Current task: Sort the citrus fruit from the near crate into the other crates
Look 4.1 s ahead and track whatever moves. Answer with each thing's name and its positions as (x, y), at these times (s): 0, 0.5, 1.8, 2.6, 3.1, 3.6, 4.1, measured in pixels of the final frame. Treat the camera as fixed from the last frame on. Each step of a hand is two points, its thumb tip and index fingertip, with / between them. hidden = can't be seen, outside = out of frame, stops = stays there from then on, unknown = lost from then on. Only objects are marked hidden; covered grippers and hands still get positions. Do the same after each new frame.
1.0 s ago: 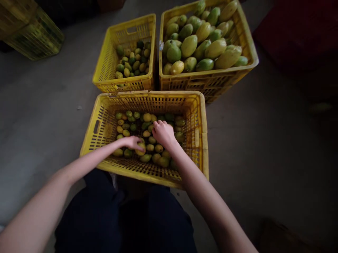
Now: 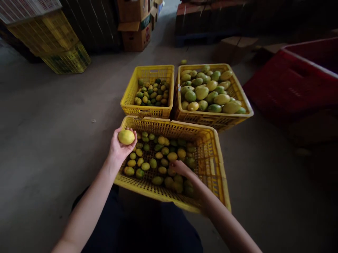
smooth yellow citrus fruit: (126, 137) (120, 135) (126, 129) (151, 137) (146, 141) (154, 136) (150, 138)
green citrus fruit: hidden hidden (145, 128) (171, 140) (162, 143) (169, 141) (175, 142)
left hand: (122, 127)/(125, 127) (114, 126)/(115, 126) (116, 126)/(122, 122) (142, 125)/(149, 123) (139, 127)/(149, 130) (145, 129)/(152, 121) (146, 128)/(151, 124)
right hand: (171, 164)/(169, 164) (156, 147)/(167, 142) (152, 118)/(144, 125) (179, 126)/(170, 131) (170, 133)/(160, 135) (172, 133)/(171, 130) (180, 130)/(174, 131)

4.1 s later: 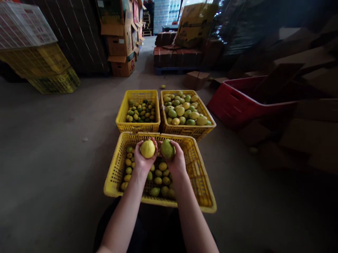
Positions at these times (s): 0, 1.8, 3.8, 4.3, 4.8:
smooth yellow citrus fruit: (147, 149) (131, 145) hidden hidden hidden
green citrus fruit: (167, 150) (145, 123) hidden hidden hidden
left hand: (145, 141)/(148, 138) (127, 140)/(129, 138) unknown
right hand: (170, 141)/(166, 142) (155, 119)/(150, 124) (193, 143)/(193, 142) (194, 142)/(194, 141) (187, 142)/(187, 141)

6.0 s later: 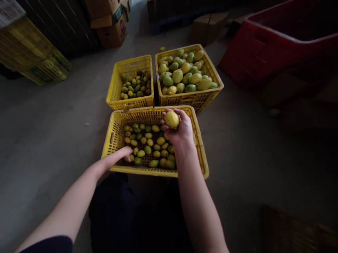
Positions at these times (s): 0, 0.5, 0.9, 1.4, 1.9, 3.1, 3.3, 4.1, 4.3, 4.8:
small yellow-green citrus fruit: (172, 119) (164, 113) (117, 116) (80, 128) (85, 131) (90, 122) (93, 122) (77, 120) (48, 119) (57, 122)
large bumpy yellow citrus fruit: (130, 158) (130, 96) (125, 127) (108, 125) (112, 128) (113, 126) (112, 126) (108, 127) (106, 130) (98, 126)
left hand: (137, 144)/(135, 147) (125, 96)/(140, 90) (128, 117)/(130, 112) (115, 119)/(117, 112) (120, 120)/(123, 113) (121, 119)/(124, 112) (121, 120)/(123, 112) (119, 118)/(121, 112) (122, 118)/(125, 109) (120, 116)/(121, 113)
right hand: (174, 109)/(169, 109) (171, 108)/(167, 110) (159, 111)/(156, 106) (141, 108)/(136, 123) (139, 114)/(142, 119) (143, 110)/(140, 113) (146, 109)/(141, 112) (139, 110)/(138, 110) (124, 120)/(128, 109) (122, 121)/(124, 117)

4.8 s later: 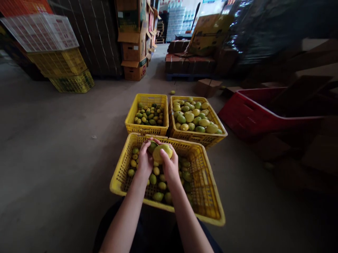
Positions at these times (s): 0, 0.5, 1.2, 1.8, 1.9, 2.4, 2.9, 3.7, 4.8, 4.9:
small yellow-green citrus fruit: (152, 147) (146, 147) (147, 147) (149, 146) (150, 146) (151, 143) (152, 140) (150, 135) (145, 166) hidden
large bumpy yellow citrus fruit: (162, 153) (173, 154) (171, 154) (170, 150) (170, 150) (169, 148) (171, 142) (174, 138) (189, 146) (188, 146)
left hand: (149, 142)/(151, 139) (141, 141)/(145, 137) (144, 140)/(147, 141) (145, 145)/(152, 140) (146, 144)/(152, 140) (147, 140)/(154, 141) (159, 146)/(149, 135) (146, 138)/(143, 129) (151, 167)/(148, 167) unknown
right hand: (160, 149)/(159, 145) (177, 141)/(173, 144) (174, 148)/(170, 147) (175, 146)/(172, 145) (174, 146)/(172, 146) (175, 142)/(169, 145) (164, 148)/(177, 137) (179, 142)/(180, 138) (192, 141)/(184, 142) (192, 142)/(183, 142)

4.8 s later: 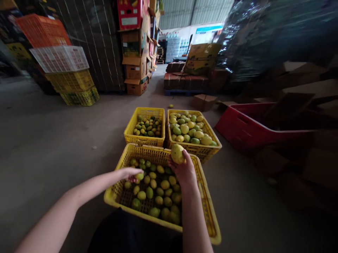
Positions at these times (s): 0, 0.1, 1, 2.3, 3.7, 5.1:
small pale yellow citrus fruit: hidden hidden hidden hidden (137, 179) (147, 154)

